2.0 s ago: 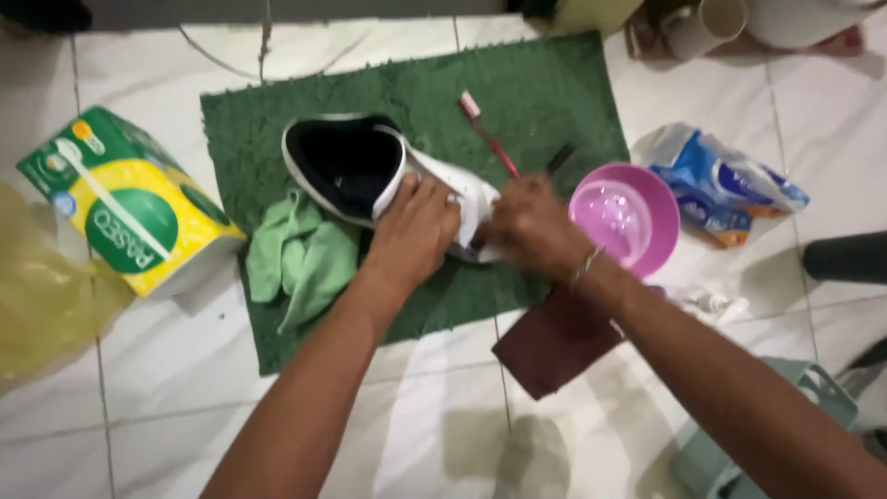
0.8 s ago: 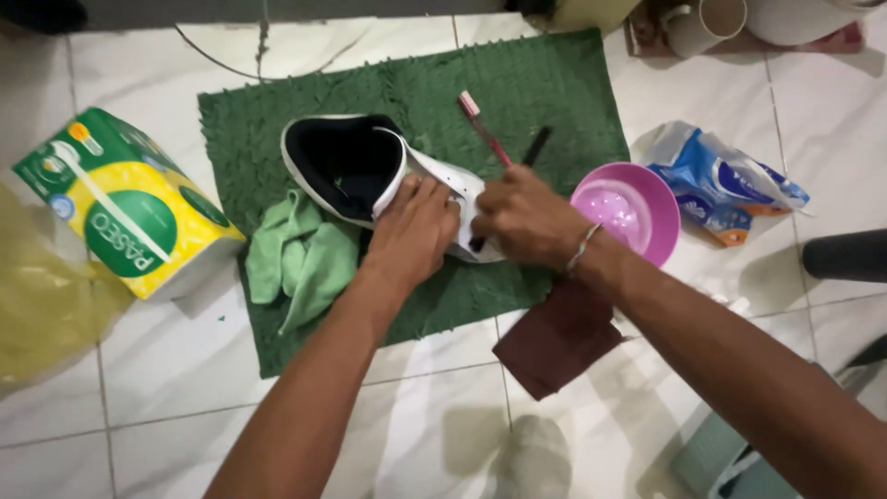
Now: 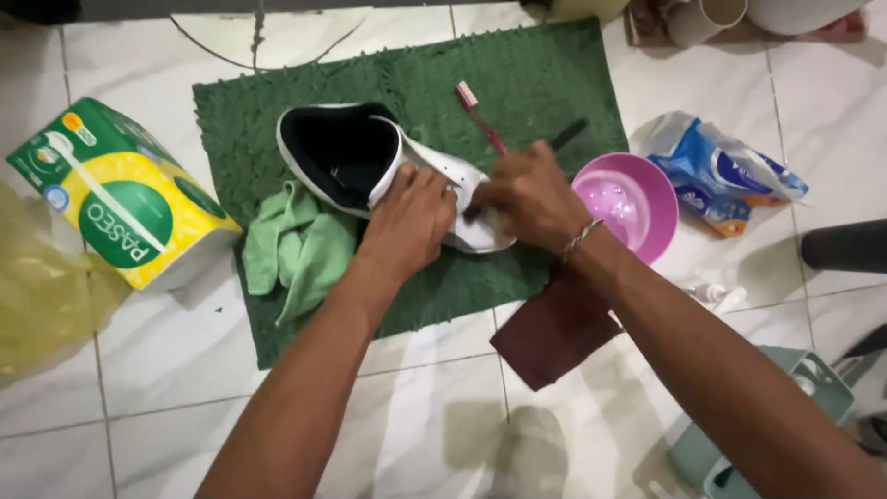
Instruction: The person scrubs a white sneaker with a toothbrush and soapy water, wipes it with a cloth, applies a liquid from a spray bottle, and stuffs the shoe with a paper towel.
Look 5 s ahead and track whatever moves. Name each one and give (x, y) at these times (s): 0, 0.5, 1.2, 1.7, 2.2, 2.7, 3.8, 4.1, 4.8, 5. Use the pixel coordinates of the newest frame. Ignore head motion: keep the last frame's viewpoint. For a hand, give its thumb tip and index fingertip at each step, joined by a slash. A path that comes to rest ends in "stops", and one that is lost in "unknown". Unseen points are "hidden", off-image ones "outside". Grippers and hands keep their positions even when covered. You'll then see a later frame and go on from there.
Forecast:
black toothbrush: (527, 168) (534, 195) (537, 217) (556, 188) (550, 183) (537, 207) (545, 205) (547, 181) (535, 162) (523, 175)
right hand: (487, 221)/(477, 219) (509, 232)/(488, 231) (504, 262)/(489, 256) (522, 225)/(501, 221) (519, 234)/(500, 232) (509, 253)/(493, 247) (508, 255)/(498, 251) (514, 234)/(492, 229) (499, 217)/(485, 217) (498, 218)/(483, 221)

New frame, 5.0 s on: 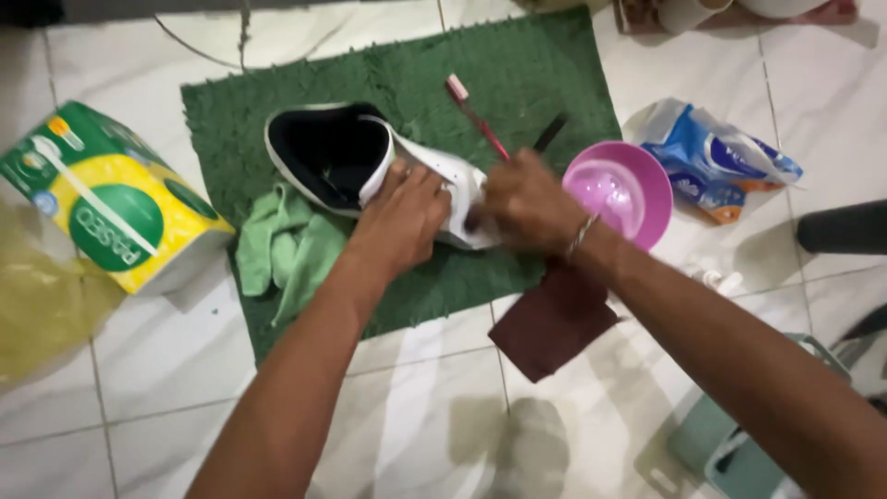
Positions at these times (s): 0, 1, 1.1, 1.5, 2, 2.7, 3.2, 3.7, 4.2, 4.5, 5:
black toothbrush: (517, 172) (507, 189) (529, 171) (511, 194) (500, 194) (518, 176) (531, 169) (530, 179) (542, 199) (551, 202) (541, 148)
left hand: (427, 218)/(439, 206) (419, 231)/(443, 212) (420, 238)/(441, 213) (419, 223)/(439, 204) stops
right hand: (494, 214)/(478, 218) (476, 223)/(466, 222) (481, 227)/(470, 226) (480, 223)/(467, 222) (475, 236)/(462, 231) (479, 231)/(465, 230) (483, 225)/(474, 228) (494, 236)/(476, 234) (514, 259)/(492, 246) (522, 249)/(494, 239) (495, 199)/(482, 201)

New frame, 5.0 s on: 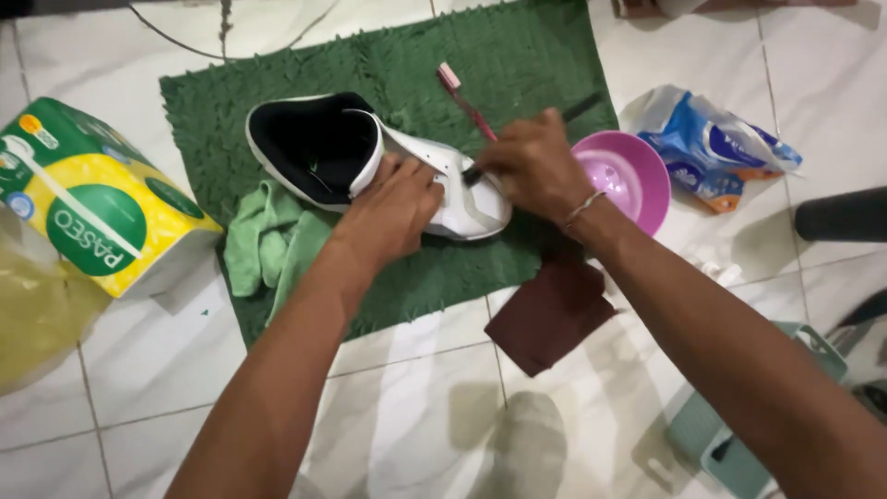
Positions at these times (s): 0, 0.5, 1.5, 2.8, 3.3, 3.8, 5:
white sneaker with black lining: (376, 165) (377, 165) (367, 171) (379, 163) (363, 138) (375, 144) (375, 142)
black toothbrush: (534, 136) (555, 141) hidden (511, 175) (511, 175) (511, 175) hidden
light green cloth: (276, 243) (276, 243) (261, 185) (426, 204) (428, 173) (397, 176) (465, 165)
left hand: (414, 214)/(431, 201) (408, 216)/(426, 204) (219, 194)/(225, 193) (348, 132)/(335, 122) (340, 83)/(331, 72) (336, 104)/(328, 89) (219, 95)/(273, 93)
right hand: (487, 190)/(475, 192) (486, 164)/(484, 162) (420, 214)/(422, 145) (447, 236)/(424, 225) (448, 210)/(439, 170) (424, 234)/(383, 197) (463, 183)/(458, 130)

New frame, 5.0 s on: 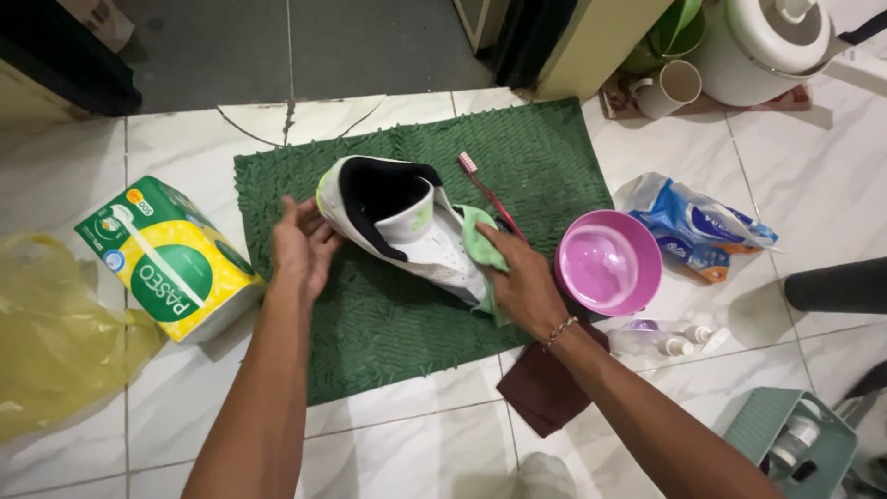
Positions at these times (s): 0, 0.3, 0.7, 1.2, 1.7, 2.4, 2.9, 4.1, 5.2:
white sneaker with black lining: (409, 230) (423, 222) (436, 193) (402, 206) (410, 165) (401, 154) (428, 157) (420, 156) (476, 205)
light green cloth: (484, 249) (504, 266) (530, 238) (414, 119) (443, 158) (460, 132) (522, 191) (491, 262) (554, 128)
left hand: (287, 193)/(327, 191) (324, 185)/(354, 161) (314, 122)/(358, 92) (265, 128)/(336, 81) (361, 69)/(352, 95) (359, 55)/(350, 93) (366, 45)/(358, 89) (339, 58)/(334, 98) (434, 119)/(430, 113)
right hand: (482, 264)/(478, 222) (494, 243)/(496, 202) (531, 192)/(526, 138) (368, 163)/(355, 105) (458, 241)/(422, 203) (435, 187)/(420, 151) (526, 184)/(527, 165) (499, 270)/(495, 254) (578, 111)/(572, 89)

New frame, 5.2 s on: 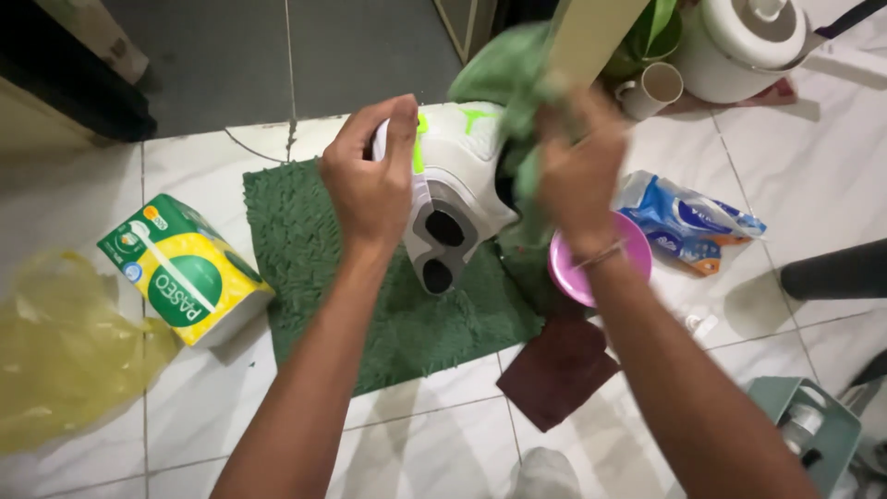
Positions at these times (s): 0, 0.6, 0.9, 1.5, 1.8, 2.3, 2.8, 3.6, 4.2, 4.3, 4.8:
white sneaker with black lining: (450, 187) (449, 235) (394, 252) (363, 268) (388, 276) (365, 234) (372, 203) (408, 174) (443, 205) (444, 207) (432, 210)
light green cloth: (516, 111) (469, 170) (452, 229) (404, 279) (459, 235) (473, 280) (458, 282) (485, 309) stops
small clear spray bottle: (649, 333) (649, 333) (649, 333) (649, 333) (649, 333) (649, 333) (649, 333) (649, 333) (649, 333) (649, 333) (656, 360)
left hand: (407, 107)/(406, 105) (378, 155)/(360, 92) (360, 169)/(385, 158) (349, 197)/(368, 186) (358, 202)/(382, 189) (294, 157)/(324, 155) (262, 112)/(336, 111) (337, 117)/(355, 106) (410, 121)/(411, 114) (407, 123)/(411, 117) (377, 124)/(384, 119)
right hand: (540, 97)/(533, 76) (451, 163)/(452, 167) (462, 228)/(457, 218) (441, 283)/(399, 272) (480, 233)/(462, 205) (487, 257)/(477, 226) (463, 277)/(470, 230) (664, 329)/(692, 299) (649, 350)/(686, 321) (652, 346)/(682, 319) (654, 353)/(657, 331)

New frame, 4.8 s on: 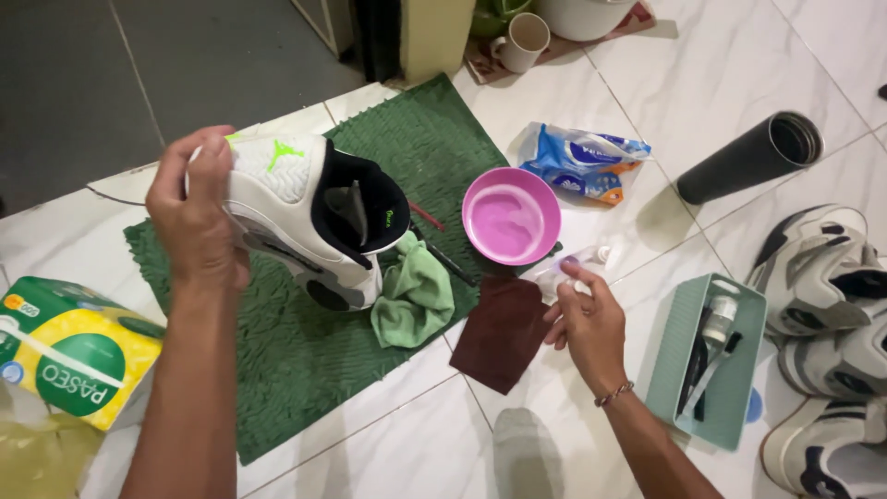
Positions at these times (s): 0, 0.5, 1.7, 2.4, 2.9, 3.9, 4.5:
white sneaker with black lining: (308, 215) (296, 220) (162, 220) (188, 231) (181, 224) (197, 223) (203, 222)
small clear spray bottle: (565, 294) (541, 301) (348, 240) (301, 204) (321, 211) (334, 220) (319, 223)
left hand: (212, 142)/(223, 134) (198, 152)/(210, 142) outside (39, 180)/(53, 167) (33, 181)/(49, 169) (64, 172)/(80, 160) (81, 172)/(97, 159)
right hand: (562, 288)/(561, 268) (522, 300)/(524, 281) (336, 188)/(305, 211) (246, 181)/(261, 200) (280, 135)/(301, 215) (291, 179)/(337, 234) (260, 151)/(289, 213)

